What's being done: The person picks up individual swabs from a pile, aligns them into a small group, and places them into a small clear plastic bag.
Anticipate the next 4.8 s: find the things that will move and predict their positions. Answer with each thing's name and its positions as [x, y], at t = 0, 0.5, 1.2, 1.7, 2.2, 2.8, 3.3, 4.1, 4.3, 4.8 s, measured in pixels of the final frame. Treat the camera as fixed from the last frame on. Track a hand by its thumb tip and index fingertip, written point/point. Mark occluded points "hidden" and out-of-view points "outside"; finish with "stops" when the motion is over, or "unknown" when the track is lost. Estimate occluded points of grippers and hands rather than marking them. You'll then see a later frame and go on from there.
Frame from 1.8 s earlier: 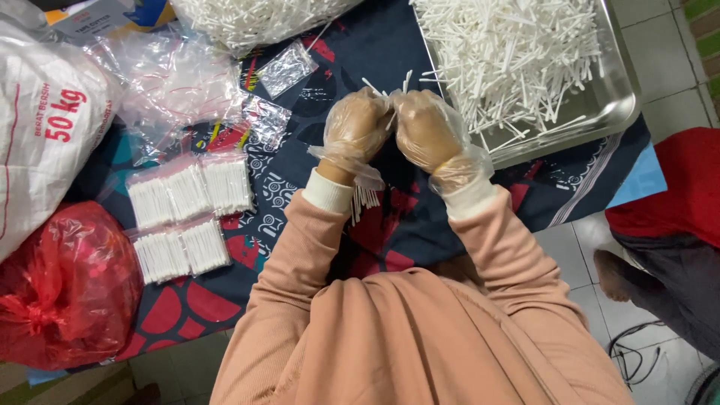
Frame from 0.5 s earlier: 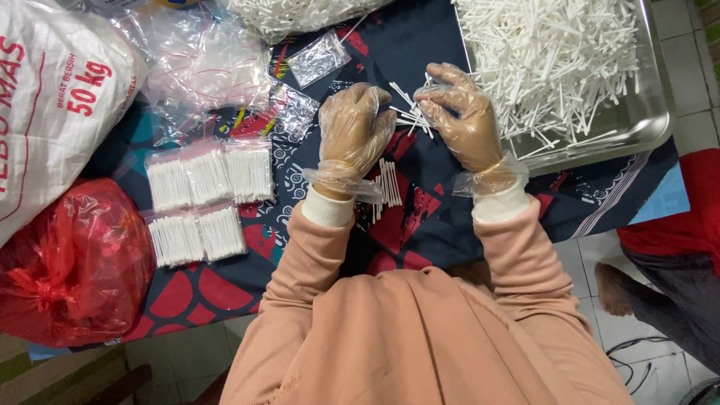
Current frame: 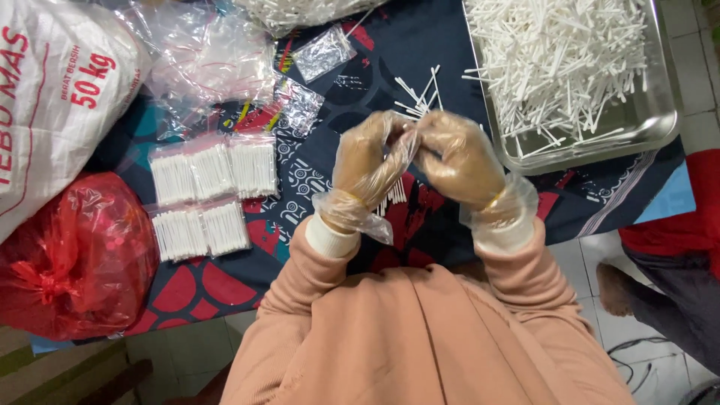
white cotton swab: hidden hidden hidden hidden [404, 137] [389, 167] hidden hidden hidden hidden
left hand: [417, 133]/[413, 138] [387, 198]/[381, 201] [421, 111]/[417, 113] [411, 124]/[406, 124] [401, 165]/[395, 173] [397, 198]/[381, 207] [397, 123]/[391, 117] [403, 112]/[398, 109] [400, 124]/[388, 131] [373, 176]/[361, 186]
right hand: [408, 147]/[405, 156] [395, 193]/[397, 186] [434, 120]/[436, 109] [431, 127]/[435, 112] [406, 154]/[402, 137] [387, 170]/[386, 149] [422, 126]/[418, 119] [406, 122]/[403, 122] [401, 136]/[393, 135] [388, 186]/[394, 158]

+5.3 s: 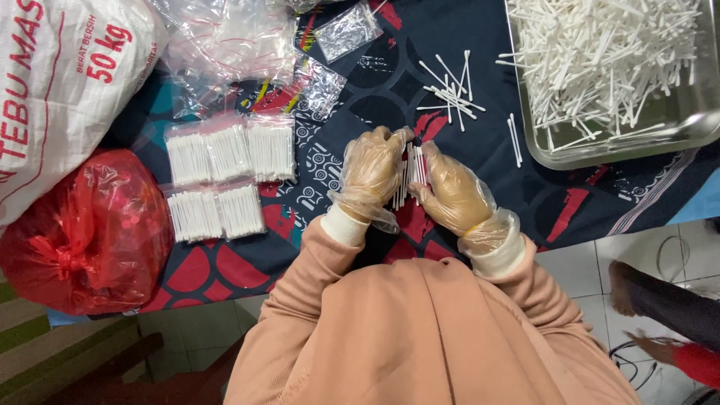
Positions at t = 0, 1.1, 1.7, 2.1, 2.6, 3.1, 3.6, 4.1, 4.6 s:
white cotton swab: hidden [431, 115] [418, 156] [406, 174] hidden hidden hidden hidden hidden
white cotton swab: hidden hidden [452, 107] [452, 107] [452, 107] [442, 112] [414, 164] hidden hidden
left hand: [391, 148]/[407, 118] [407, 121]/[403, 119] [418, 176]/[409, 178] [409, 187]/[398, 190] [449, 131]/[437, 125] [446, 129]/[441, 127] [425, 176]/[413, 186] [389, 184]/[381, 198] [362, 139]/[344, 119]
right hand: [410, 189]/[424, 145] [444, 129]/[446, 104] [432, 152]/[431, 141] [409, 172]/[410, 168] [455, 134]/[466, 130] [453, 136]/[457, 142] [417, 191]/[419, 184] [429, 179]/[431, 183] [381, 128]/[381, 120]

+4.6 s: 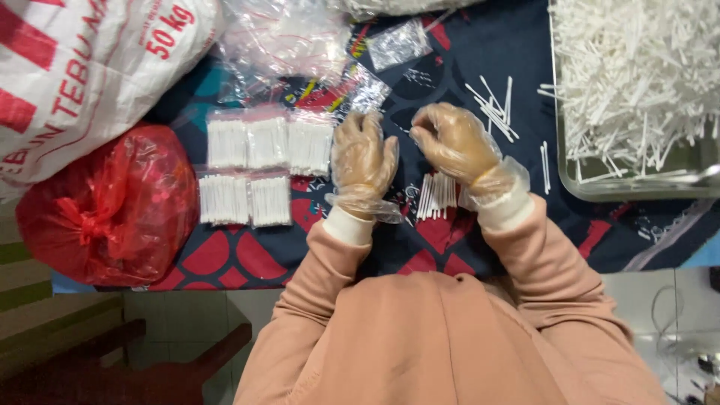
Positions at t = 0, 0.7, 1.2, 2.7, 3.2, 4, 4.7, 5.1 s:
small clear zip bag: [364, 92] [352, 86] [406, 130] [438, 158] [436, 177] [426, 185] [428, 188] [419, 185]
left hand: [395, 143]/[380, 121] [387, 141]/[364, 109] [397, 135]/[400, 132] [427, 163]/[418, 139] [433, 180]/[432, 183] [408, 174]/[399, 196] [438, 215]/[434, 179] [437, 195]/[422, 169]
right hand: [416, 134]/[417, 126] [376, 91]/[374, 86] [442, 117]/[431, 111] [454, 183]/[456, 185] [433, 195]/[445, 202] [419, 202]/[415, 196] [423, 215]/[419, 210] [455, 181]/[457, 173]

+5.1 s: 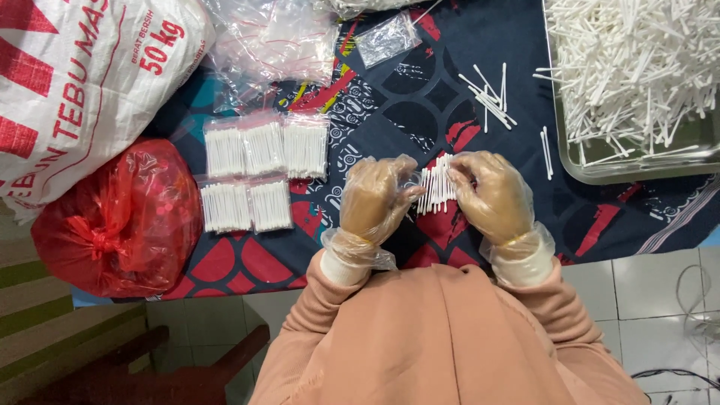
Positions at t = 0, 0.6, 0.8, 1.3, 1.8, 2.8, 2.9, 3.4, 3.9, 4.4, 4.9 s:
small clear zip bag: [408, 183] [407, 181] [408, 179] [426, 188] [398, 179] [421, 185] [424, 187] [396, 183] [396, 183] [415, 185] [418, 185]
white cotton swab: hidden [446, 168] [451, 170] [444, 183] hidden hidden hidden hidden hidden hidden hidden
white cotton swab: hidden hidden hidden hidden hidden [463, 180] [447, 183] hidden hidden hidden hidden
white cotton swab: hidden hidden hidden hidden hidden hidden hidden hidden [449, 177] [463, 181] hidden
left hand: [430, 192]/[414, 167] [426, 189]/[414, 158] [428, 189]/[416, 158] [452, 205]/[442, 161] [427, 194]/[405, 153] [447, 207]/[433, 165] [449, 209]/[436, 166] [421, 199]/[401, 159] [421, 196]/[402, 159] [439, 202]/[426, 162] [443, 203]/[430, 162]
right hand: [450, 177]/[452, 168] [443, 171]/[451, 173] [450, 170]/[455, 168] [462, 173]/[477, 174] [448, 168]/[455, 158] [479, 156]/[497, 139] [460, 166]/[475, 161] [447, 170]/[453, 165] [450, 175]/[454, 175] [472, 158]/[467, 143] [446, 171]/[446, 169]

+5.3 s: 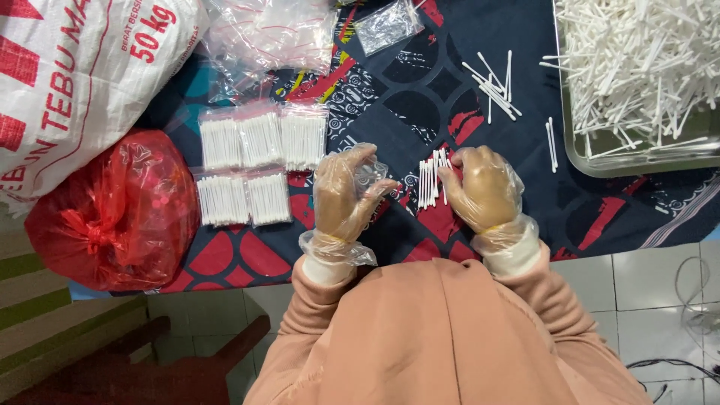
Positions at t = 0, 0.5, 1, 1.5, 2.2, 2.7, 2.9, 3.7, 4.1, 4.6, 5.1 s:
small clear zip bag: [370, 173] [394, 181] [421, 183] [415, 182] [396, 179] [420, 181] [427, 186] [394, 179] [417, 180] [425, 182] [394, 178]
white cotton swab: hidden [463, 158] [442, 184] hidden hidden hidden hidden hidden hidden hidden hidden
white cotton swab: hidden hidden hidden hidden [444, 166] [456, 170] [434, 182] hidden hidden hidden hidden
white cotton swab: hidden hidden hidden hidden hidden hidden hidden [440, 166] [464, 172] [429, 177] hidden
left hand: [400, 183]/[375, 147] [421, 192]/[403, 156] [447, 201]/[434, 159] [442, 200]/[429, 159] [425, 184]/[405, 159] [448, 203]/[427, 158] [453, 208]/[438, 162] [426, 192]/[402, 153] [444, 201]/[423, 157] [443, 200]/[427, 160] [426, 191]/[402, 150]
right hand: [444, 174]/[457, 165] [463, 160]/[467, 148] [458, 179]/[470, 183] [440, 176]/[440, 159] [442, 166]/[452, 168] [477, 149]/[486, 139] [441, 178]/[445, 175] [442, 167]/[449, 167] [473, 148]/[475, 136] [441, 177]/[428, 169] [441, 168]/[449, 167]

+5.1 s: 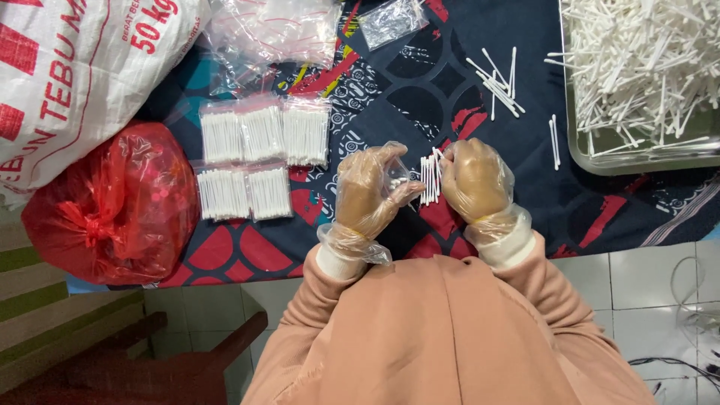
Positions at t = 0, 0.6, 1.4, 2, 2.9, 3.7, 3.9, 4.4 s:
small clear zip bag: [397, 174] [420, 179] [389, 172] [421, 178] [389, 176] [412, 179] [421, 180] [409, 180]
white cotton swab: [442, 161] [466, 170] hidden hidden hidden hidden hidden hidden
white cotton swab: hidden hidden [439, 169] [456, 173] hidden hidden hidden hidden
white cotton swab: hidden hidden hidden hidden [437, 168] [463, 171] [462, 165] hidden
left hand: [429, 188]/[406, 146] [446, 199]/[429, 157] [424, 184]/[402, 147] [449, 200]/[430, 159] [422, 185]/[402, 150] [441, 196]/[424, 156] [445, 200]/[431, 160] [438, 199]/[422, 158]
right hand: [444, 165]/[452, 164] [478, 143]/[485, 129] [444, 169]/[449, 161] [469, 152]/[483, 147] [433, 172]/[443, 160] [469, 149]/[472, 132] [481, 148]/[492, 149] [445, 159]/[444, 153]

